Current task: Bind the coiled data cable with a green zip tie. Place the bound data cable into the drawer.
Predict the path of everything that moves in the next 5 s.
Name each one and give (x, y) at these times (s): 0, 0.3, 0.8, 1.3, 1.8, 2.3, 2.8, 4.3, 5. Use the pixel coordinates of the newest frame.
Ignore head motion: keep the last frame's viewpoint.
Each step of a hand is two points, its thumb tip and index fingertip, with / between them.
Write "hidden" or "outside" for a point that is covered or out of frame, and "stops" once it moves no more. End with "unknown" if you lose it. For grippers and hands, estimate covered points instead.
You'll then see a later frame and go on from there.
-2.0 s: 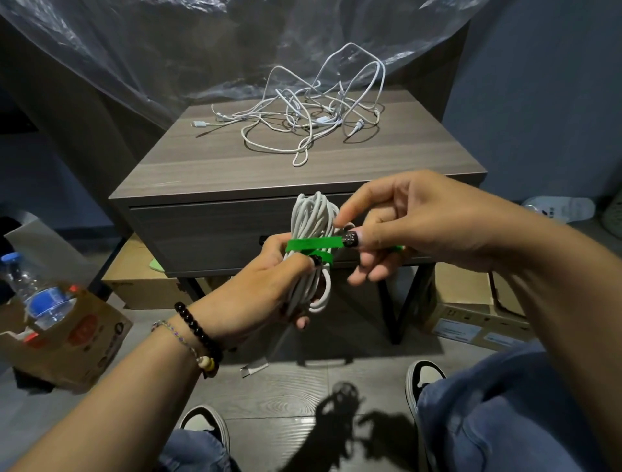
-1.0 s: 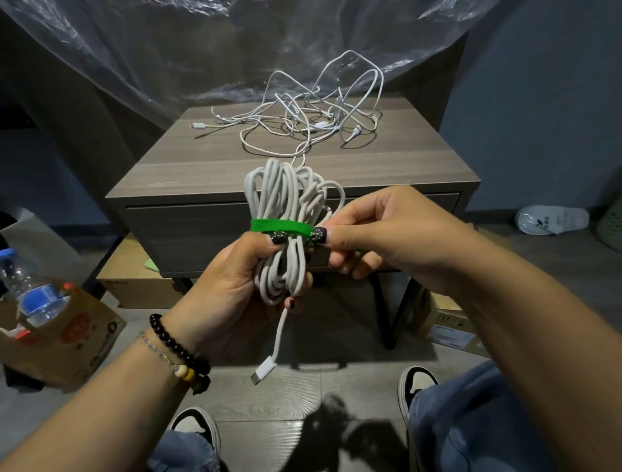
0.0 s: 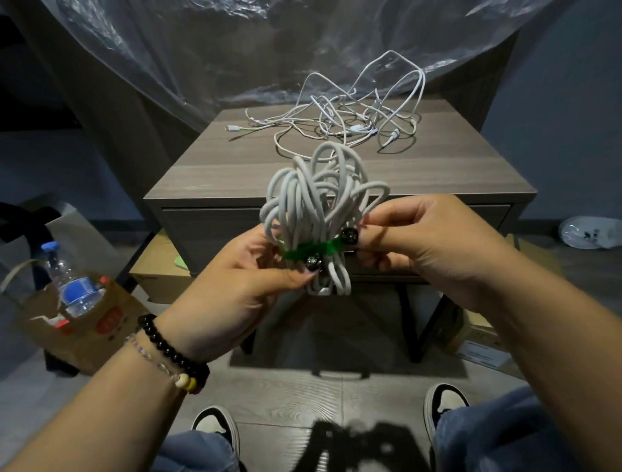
thick coiled white cable: (319, 214) (331, 195) (313, 204) (320, 207) (325, 220) (345, 209) (361, 209) (319, 242) (470, 221)
green tie strap: (314, 250) (326, 212) (330, 237) (318, 232) (332, 229) (353, 218) (369, 223) (308, 249) (454, 223)
left hand: (328, 282)/(332, 221) (320, 237)/(317, 199) (341, 217)/(330, 195) (323, 217)/(349, 197) (333, 186)/(343, 209) (338, 175)/(350, 198) (356, 180)/(364, 200) (307, 226)/(339, 213) (333, 234)/(329, 216)
right hand: (350, 240)/(348, 235) (362, 215)/(365, 218) (343, 226)/(341, 225) (344, 229)/(344, 233) (351, 230)/(347, 230) (374, 217)/(370, 216) (390, 221)/(391, 221) (327, 266)/(306, 271) (452, 231)/(446, 228)

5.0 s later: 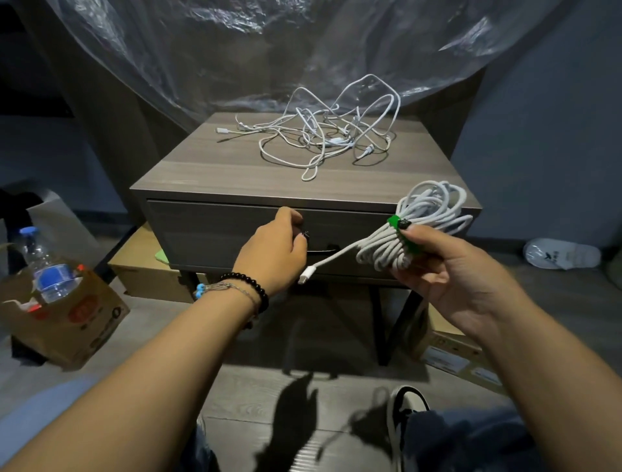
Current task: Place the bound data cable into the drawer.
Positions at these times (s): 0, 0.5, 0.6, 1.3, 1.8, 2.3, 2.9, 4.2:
thick coiled white cable: (413, 226) (414, 214) (407, 211) (330, 217) (285, 220) (222, 233) (206, 252) (178, 223)
green tie strap: (400, 227) (401, 221) (394, 215) (311, 215) (283, 223) (223, 230) (209, 247) (171, 228)
wooden drawer with black handle: (299, 241) (300, 246) (300, 248) (285, 286) (264, 310) (252, 338) (228, 360) (280, 325)
left hand: (303, 233)/(301, 216) (314, 248)/(311, 237) (312, 249)/(311, 238) (253, 238)/(252, 229) (207, 241)/(212, 230) (144, 244)/(148, 212) (131, 262)/(140, 228) (242, 296)/(221, 201)
right hand: (397, 234)/(394, 231) (394, 217)/(394, 218) (387, 211)/(388, 214) (318, 213)/(314, 228) (284, 215)/(281, 218) (215, 230)/(230, 240) (192, 245)/(215, 250) (310, 306)/(326, 247)

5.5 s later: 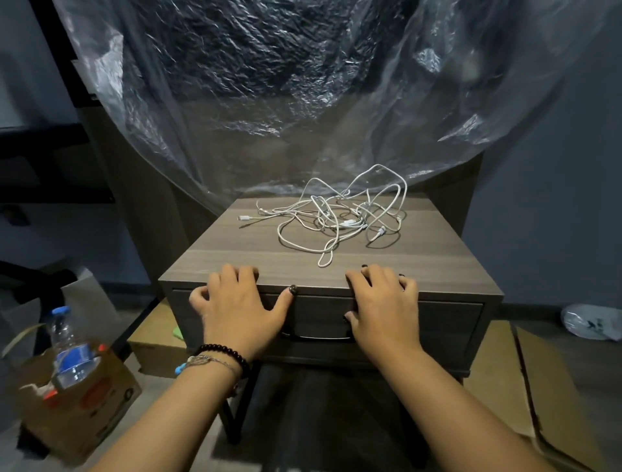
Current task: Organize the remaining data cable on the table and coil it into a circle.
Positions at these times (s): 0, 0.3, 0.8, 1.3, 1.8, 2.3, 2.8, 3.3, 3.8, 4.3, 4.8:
white data cable: (316, 219) (316, 219) (305, 209) (255, 194) (242, 214) (239, 212) (246, 206) (255, 187) (280, 188) (302, 259) (283, 258)
tangle of thin white cables: (360, 211) (360, 211) (360, 211) (360, 211) (352, 223) (358, 212) (346, 233) (363, 226) stops
left hand: (287, 286)/(257, 273) (295, 258)/(291, 225) (291, 191)/(293, 195) (225, 233)/(238, 229) (212, 230)/(215, 259) (175, 240)/(199, 255) (193, 234)/(215, 243) (174, 241)/(195, 241) (246, 229)/(228, 200) (309, 272)/(323, 272) (275, 262)/(297, 275)
right hand: (348, 327)/(350, 288) (334, 300)/(342, 268) (334, 281)/(348, 242) (288, 277)/(315, 216) (298, 267)/(319, 218) (343, 157)/(358, 171) (306, 227)/(307, 221) (339, 129)/(351, 141) (306, 154)/(309, 181) (294, 310)/(305, 328) (307, 284)/(306, 246)

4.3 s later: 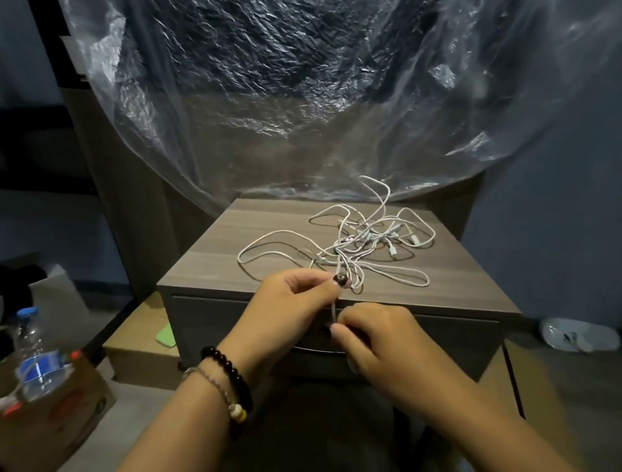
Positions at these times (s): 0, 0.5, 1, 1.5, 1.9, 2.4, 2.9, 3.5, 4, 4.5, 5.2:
white data cable: (326, 268) (315, 269) (250, 318) (265, 299) (274, 301) (279, 296) (281, 308) (286, 367) (292, 365) (287, 358) (304, 352)
left hand: (338, 283)/(351, 284) (310, 273)/(333, 288) (180, 241)/(211, 259) (219, 237)/(256, 254) (234, 242)/(271, 262) (254, 245)/(302, 241) (235, 260)/(267, 283) (307, 405)/(300, 430) (313, 431)/(303, 428) (317, 421)/(301, 418) (327, 364)/(304, 390)
right hand: (323, 324)/(333, 344) (334, 296)/(332, 254) (256, 339)/(251, 355) (269, 338)/(268, 365) (277, 346)/(281, 370) (296, 332)/(297, 363) (367, 327)/(360, 331) outside outside outside outside

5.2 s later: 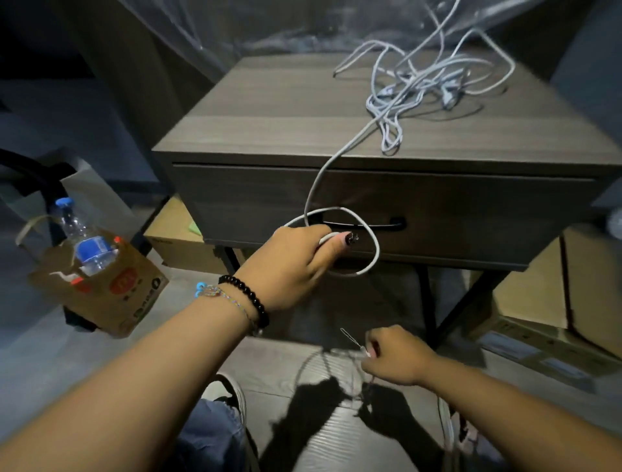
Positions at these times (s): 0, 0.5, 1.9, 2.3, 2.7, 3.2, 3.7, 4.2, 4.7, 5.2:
white data cable: (326, 219) (312, 188) (250, 117) (261, 189) (286, 221) (329, 204) (296, 148) (284, 152) (272, 164) (179, 171)
small white lanyard loop: (365, 365) (397, 211) (299, 97) stops
left hand: (352, 231)/(327, 260) (287, 137)/(304, 177) (204, 36)/(276, 37) (147, 66)/(192, 68) (255, 107)/(283, 146) (331, 177)/(348, 218) (285, 116)/(267, 170) (287, 133)/(327, 135) (253, 120)/(280, 134) (158, 101)/(169, 119)
right hand: (365, 362)/(377, 360) (400, 166)/(416, 167) (276, 211)/(256, 198) (322, 221)/(317, 255) (353, 221)/(346, 225) (338, 206)/(347, 207) (411, 128)/(409, 154) (343, 162)/(338, 175) (316, 188)/(309, 192) (347, 209)/(346, 216)

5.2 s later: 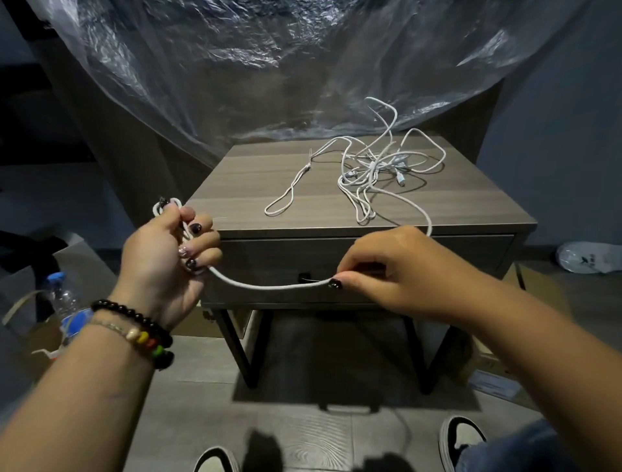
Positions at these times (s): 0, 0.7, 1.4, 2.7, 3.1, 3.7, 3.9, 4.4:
white data cable: (199, 253) (303, 302) (310, 281) (303, 245) (265, 228) (236, 253) (270, 278) (319, 302)
left hand: (180, 199)/(191, 214) (313, 267)/(322, 282) (330, 283)/(329, 297) (332, 220)/(328, 228) (257, 196)/(276, 211) (242, 200)/(242, 217) (284, 232)/(288, 261) (330, 261)/(346, 287)
right hand: (332, 274)/(332, 277) (331, 249)/(332, 248) (344, 235)/(344, 236) (332, 254)/(329, 255) (326, 267)/(327, 276) (352, 279)/(358, 290) (343, 292)/(350, 293) (347, 256)/(353, 257)

